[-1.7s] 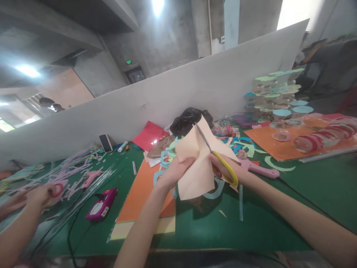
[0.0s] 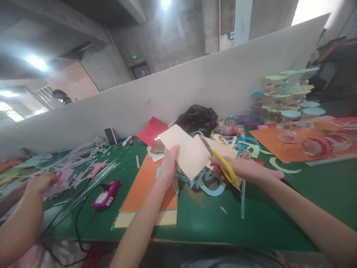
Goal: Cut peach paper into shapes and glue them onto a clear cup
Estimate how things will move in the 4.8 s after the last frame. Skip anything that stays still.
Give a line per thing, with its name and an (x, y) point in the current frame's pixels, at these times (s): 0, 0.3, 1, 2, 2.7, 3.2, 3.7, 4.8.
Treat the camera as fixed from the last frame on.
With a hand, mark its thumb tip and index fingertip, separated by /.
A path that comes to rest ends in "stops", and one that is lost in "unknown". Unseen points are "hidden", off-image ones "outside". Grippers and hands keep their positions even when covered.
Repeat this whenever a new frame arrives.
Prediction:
scissors with yellow and red handles: (217, 159) (214, 165) (217, 177) (217, 177) (217, 177) (217, 177) (217, 177) (216, 173)
peach paper piece: (185, 151) (185, 152) (194, 154) (210, 142) (210, 138) (214, 137) (213, 136) (196, 132)
left hand: (180, 145)/(180, 139) (181, 147)/(179, 144) (187, 150)/(189, 145) (203, 151)/(207, 150) (209, 158)/(206, 152) (203, 153)/(199, 154) (200, 153)/(200, 155) (188, 147)/(187, 146)
right hand: (205, 159)/(217, 169) (212, 159)/(218, 166) (211, 163)/(202, 164) (211, 152)/(219, 139) (213, 147)/(215, 153) (219, 141)/(218, 155) (213, 146)/(217, 159) (217, 173)/(220, 166)

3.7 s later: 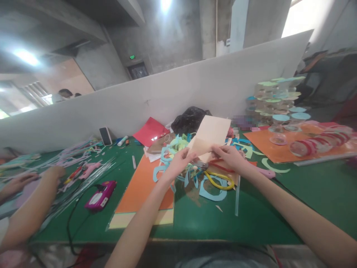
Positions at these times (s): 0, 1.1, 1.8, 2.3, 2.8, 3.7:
scissors with yellow and red handles: (214, 176) (213, 173) (207, 165) (209, 164) (212, 163) (217, 164)
peach paper piece: (210, 137) (194, 133) (181, 128) (167, 130) (188, 129) (209, 148)
left hand: (197, 153)/(197, 155) (186, 147)/(185, 147) (180, 144)/(178, 143) (176, 143)/(174, 139) (187, 149)/(187, 146) (185, 154)/(186, 155)
right hand: (210, 147)/(214, 159) (213, 173)/(216, 166) (211, 170)/(212, 161) unknown

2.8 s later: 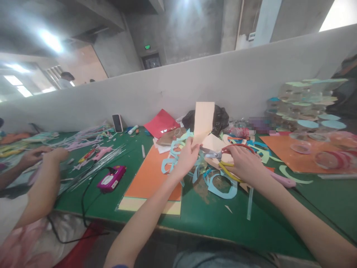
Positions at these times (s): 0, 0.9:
peach paper piece: (203, 124) (223, 145)
left hand: (200, 143)/(199, 141) (197, 148)/(198, 150)

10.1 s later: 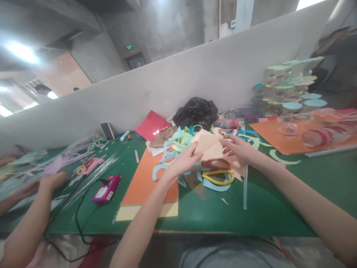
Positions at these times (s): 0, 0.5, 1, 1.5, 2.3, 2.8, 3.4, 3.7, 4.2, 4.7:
peach paper piece: (210, 143) (256, 119) (235, 133) (223, 141) (228, 141) (195, 127) (142, 165) (148, 164) (146, 166) (146, 165)
left hand: (204, 153)/(206, 146) (222, 141)/(220, 136) (211, 147)/(217, 132) (217, 128)/(220, 121) (220, 135)/(220, 136) (193, 130)/(195, 131) (134, 164)/(134, 165) (143, 164)/(142, 165) (138, 163)/(143, 160) (140, 163)/(141, 162)
right hand: (218, 139)/(220, 141) (257, 122)/(258, 122) (243, 123)/(240, 127) (231, 130)/(234, 136) (230, 129)/(233, 123) (231, 128)/(232, 130) (230, 132)/(229, 134) (229, 134)/(228, 135) (229, 135)/(227, 136) (227, 137)/(226, 137)

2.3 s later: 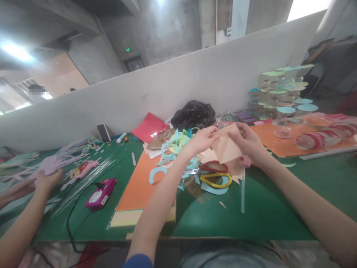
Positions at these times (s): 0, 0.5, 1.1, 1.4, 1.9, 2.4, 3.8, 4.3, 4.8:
peach paper piece: (226, 144) (193, 130) (139, 168) (146, 167) (143, 169) (143, 168) (147, 164) (143, 168) (143, 168)
long peach paper piece: (211, 154) (211, 154) (211, 154) (211, 154) (211, 154) (211, 154) (211, 154) (211, 154) (214, 141)
left hand: (218, 138)/(218, 139) (192, 132)/(193, 134) (131, 167)/(131, 168) (140, 167)/(139, 168) (135, 166)/(140, 163) (137, 166)/(138, 165) (151, 164)/(152, 161) (168, 141)/(172, 135) (191, 142)/(186, 131)
right hand: (228, 132)/(230, 126) (229, 131)/(230, 133) (227, 135)/(227, 137) (227, 137)/(226, 138) (226, 138)/(225, 139) (225, 139)/(224, 140) (223, 141)/(222, 142) unknown

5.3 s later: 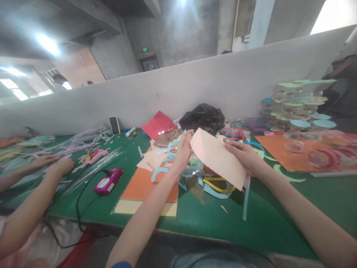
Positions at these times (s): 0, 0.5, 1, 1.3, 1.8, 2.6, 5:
long peach paper piece: (218, 157) (220, 165) (215, 141) (212, 133) (230, 128) (228, 126) (202, 128)
left hand: (190, 134)/(194, 132) (205, 143)/(205, 141) (195, 139)/(192, 140) (204, 144)/(202, 140) (214, 149)/(213, 148) (214, 151)/(214, 156) (201, 145)/(204, 146)
right hand: (225, 145)/(222, 146) (218, 149)/(218, 153) (236, 137)/(223, 145) (209, 158)/(207, 153) (219, 146)/(221, 152) (230, 136)/(229, 143) unknown

